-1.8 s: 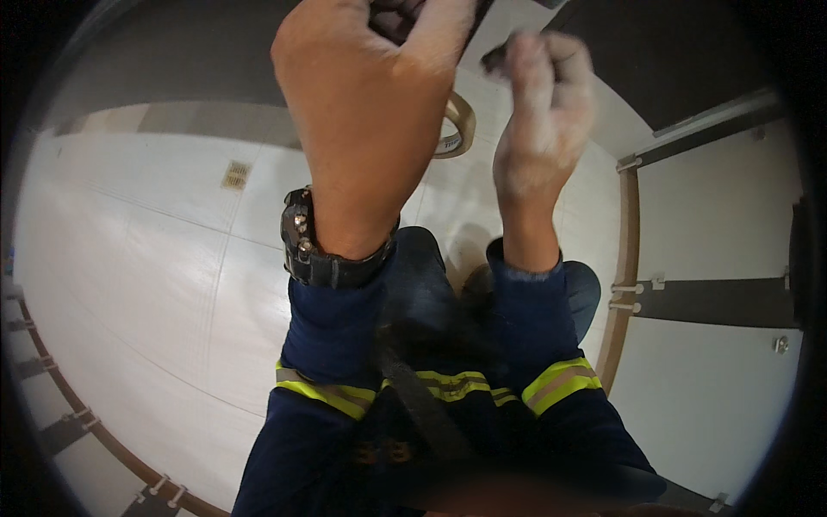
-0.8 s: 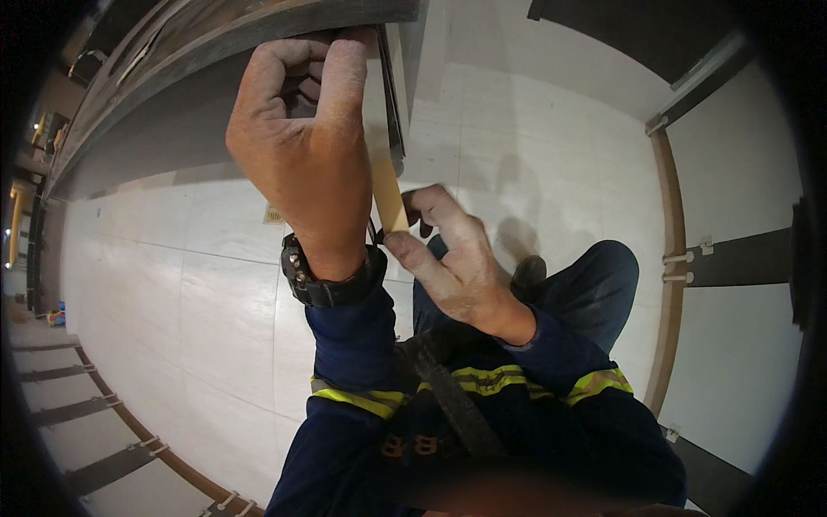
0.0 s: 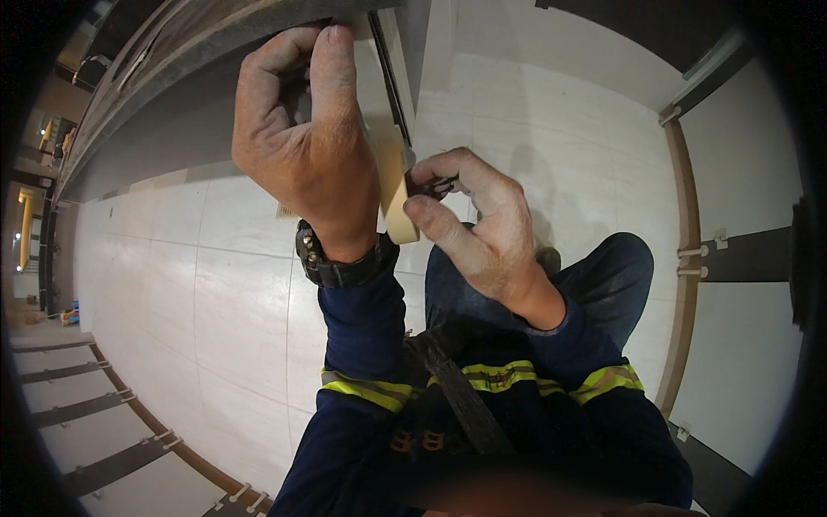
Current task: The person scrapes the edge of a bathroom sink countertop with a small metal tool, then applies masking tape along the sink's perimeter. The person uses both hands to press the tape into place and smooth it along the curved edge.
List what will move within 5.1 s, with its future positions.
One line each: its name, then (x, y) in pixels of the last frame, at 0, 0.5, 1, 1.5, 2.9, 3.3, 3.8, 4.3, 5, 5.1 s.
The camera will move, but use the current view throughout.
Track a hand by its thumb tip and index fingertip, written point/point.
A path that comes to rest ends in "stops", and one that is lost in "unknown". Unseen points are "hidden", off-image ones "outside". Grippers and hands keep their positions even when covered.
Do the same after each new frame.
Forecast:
roll of beige masking tape: (397, 194) (410, 193) (424, 191) (413, 193) (377, 209) (359, 210) (374, 204) (399, 215) stops
left hand: (333, 31)/(326, 36) (316, 34)/(309, 34) (346, 27)/(342, 32) (338, 24)/(332, 28) (273, 106)/(207, 106) (325, 39)/outside (305, 43)/outside (290, 34)/outside (284, 36)/outside (298, 42)/(247, 2)
right hand: (404, 208)/(414, 179) (408, 210)/(419, 176) (422, 209)/(434, 190) (443, 120)/(450, 95) (369, 38)/(389, 30) (359, 39)/(380, 23) (380, 285)/(384, 241) (395, 242)/(406, 213) (378, 189)/(379, 191) (386, 180)/(383, 188)

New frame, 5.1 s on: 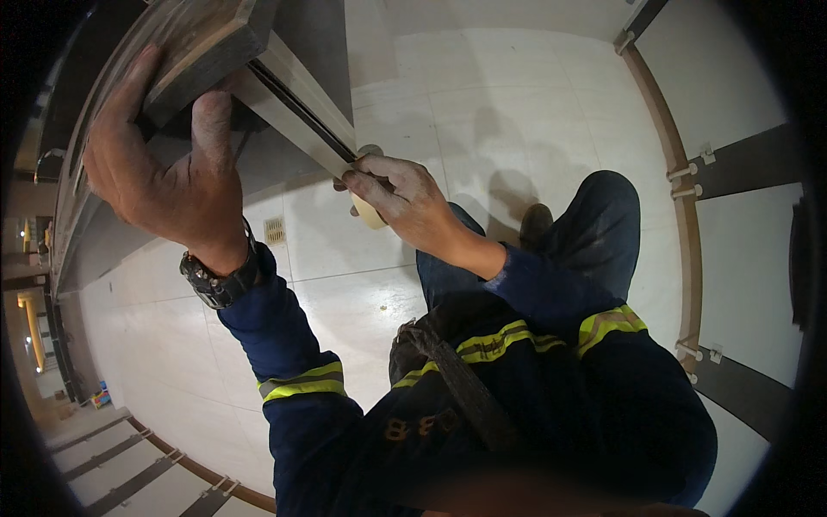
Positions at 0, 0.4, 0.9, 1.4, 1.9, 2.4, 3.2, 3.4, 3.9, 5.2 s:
roll of beige masking tape: (370, 208) (361, 200) (360, 201) (357, 206) (366, 201) (361, 198) (362, 188) (361, 190) (364, 196) (409, 195)
left hand: (219, 82)/(161, 65) (203, 83)/(156, 65) (200, 82)/(155, 64) (207, 88)/(154, 74) (243, 71)/(166, 66) (256, 83)/(154, 66) (263, 74)/(178, 55) (316, 131)/(169, 135) (366, 172)/(257, 159) (340, 163)/(243, 153)
right hand: (349, 181)/(350, 189) (342, 175)/(341, 184) (342, 172)/(337, 182) (342, 181)/(336, 186) (355, 173)/(347, 181) (349, 165)/(345, 177) (352, 160)/(349, 174) (351, 166)/(352, 177) (360, 176)/(359, 179) (391, 178)/(377, 175)

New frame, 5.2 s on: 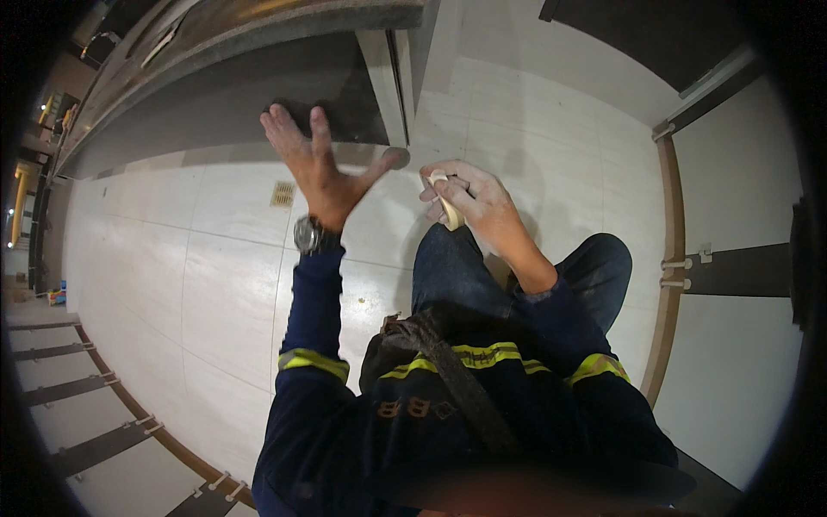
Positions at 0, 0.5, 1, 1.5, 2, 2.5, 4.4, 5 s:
roll of beige masking tape: (446, 202) (444, 182) (421, 221) (394, 230) (396, 221) (394, 219) (394, 227) (391, 216)
left hand: (394, 151)/(320, 104) (441, 207)/(422, 179) (380, 158)/(381, 153) (321, 29)/(294, 29) (310, 42)/(284, 43) (345, 38)/(327, 38) (354, 47)/(339, 47) (347, 34)/(296, 13)
right hand: (437, 181)/(422, 174) (442, 214)/(451, 137) (419, 255)/(431, 187) (388, 262)/(400, 191) (380, 261)/(391, 188) (374, 263)/(381, 193) (378, 268)/(386, 199) (376, 255)/(386, 186)

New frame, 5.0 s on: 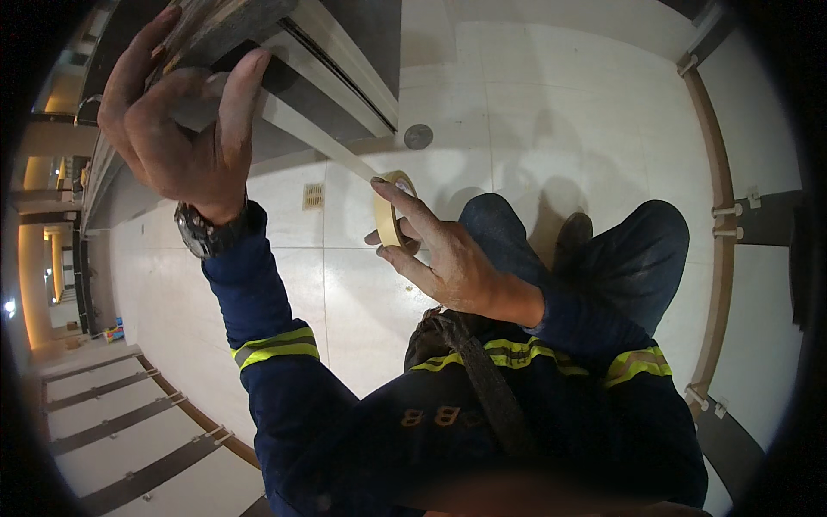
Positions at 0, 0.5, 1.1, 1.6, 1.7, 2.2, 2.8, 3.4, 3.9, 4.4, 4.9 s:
roll of beige masking tape: (393, 212) (393, 203) (390, 202) (391, 190) (419, 195) (366, 211) (396, 206) (377, 170) (389, 172) (385, 178) (394, 171)
left hand: (256, 54)/(192, 63) (248, 67)/(233, 63) (240, 59)/(210, 68) (248, 58)/(222, 69) (254, 74)/(229, 82) (248, 107)/(242, 92) (242, 83)/(233, 68) (244, 67)/(228, 60) (236, 60)/(222, 57) (228, 61)/(218, 57) (226, 64)/(210, 62)
right hand: (386, 255)/(379, 182) (384, 245)/(384, 168) (382, 244)/(378, 169) (383, 244)/(393, 188) (395, 242)/(411, 186) (360, 165)/(355, 108) (335, 133)/(343, 120) (323, 123)/(350, 75) (304, 81)/(341, 36) (286, 68)/(345, 37) (283, 70)/(341, 39)

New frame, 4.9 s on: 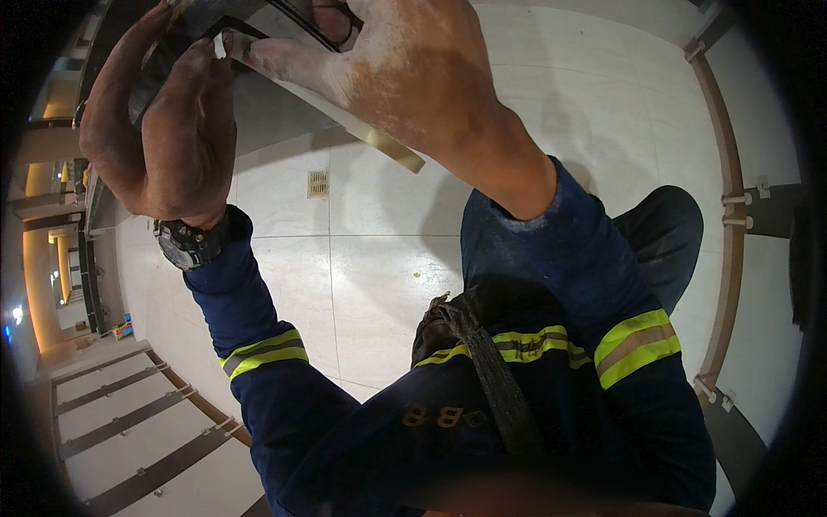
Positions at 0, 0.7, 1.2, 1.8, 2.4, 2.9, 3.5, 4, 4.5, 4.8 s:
roll of beige masking tape: (395, 151) (391, 146) (407, 158) (390, 157) (404, 154) (394, 154) (393, 154) (399, 159) (379, 146) (367, 148)
left hand: (213, 49)/(194, 47) (228, 36)/(208, 34) (224, 38)/(205, 34) (200, 41)/(169, 45) (188, 108)/(115, 119) (253, 49)/(162, 8) (221, 36)/(163, 6) (201, 34)/(145, 18) (202, 100)/(172, 88) (232, 60)/(221, 54)
right hand: (272, 49)/(333, 13) (271, 44)/(328, 14) (268, 39)/(329, 9) (268, 45)/(318, 8) (261, 44)/(329, 11) (273, 45)/(332, 22) (275, 45)/(333, 21) (266, 44)/(325, 21) (274, 43)/(348, 28) (286, 45)/(358, 35)

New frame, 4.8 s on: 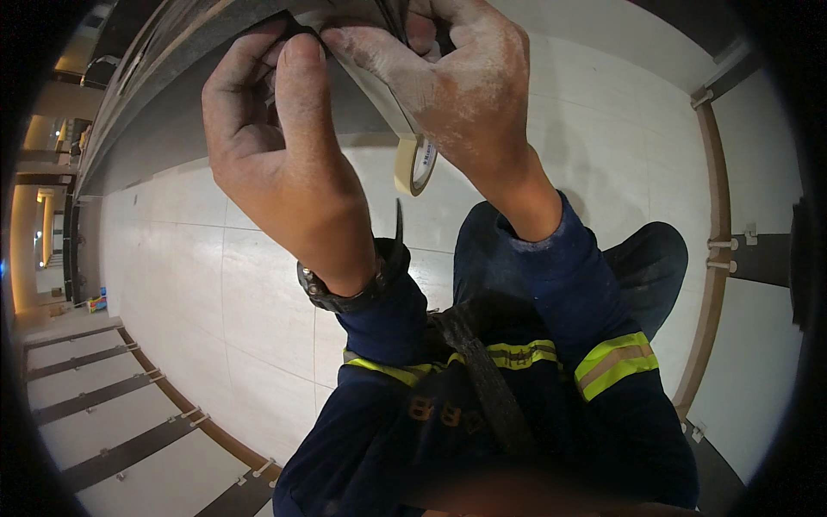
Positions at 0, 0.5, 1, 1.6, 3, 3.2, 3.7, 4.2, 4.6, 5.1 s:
roll of beige masking tape: (415, 164) (421, 164) (421, 163) (422, 163) (422, 166) (419, 166) (407, 162) (408, 162) (418, 185) (411, 210)
left hand: (300, 40)/(279, 30) (274, 41)/(254, 37) (281, 27)/(275, 28) (285, 36)/(259, 35) outside outside (325, 11)/outside (390, 139)/(391, 136) (401, 148)/(392, 140) (398, 169)/(405, 171)
right hand: (347, 39)/(423, 48) (338, 41)/(417, 45) (332, 39)/(414, 43) (337, 38)/(409, 40) (305, 66)/(372, 37) (333, 46)/(399, 35) (389, 123)/(446, 108) (404, 102)/(450, 89) (369, 89)/(440, 77) (373, 83)/(458, 77)

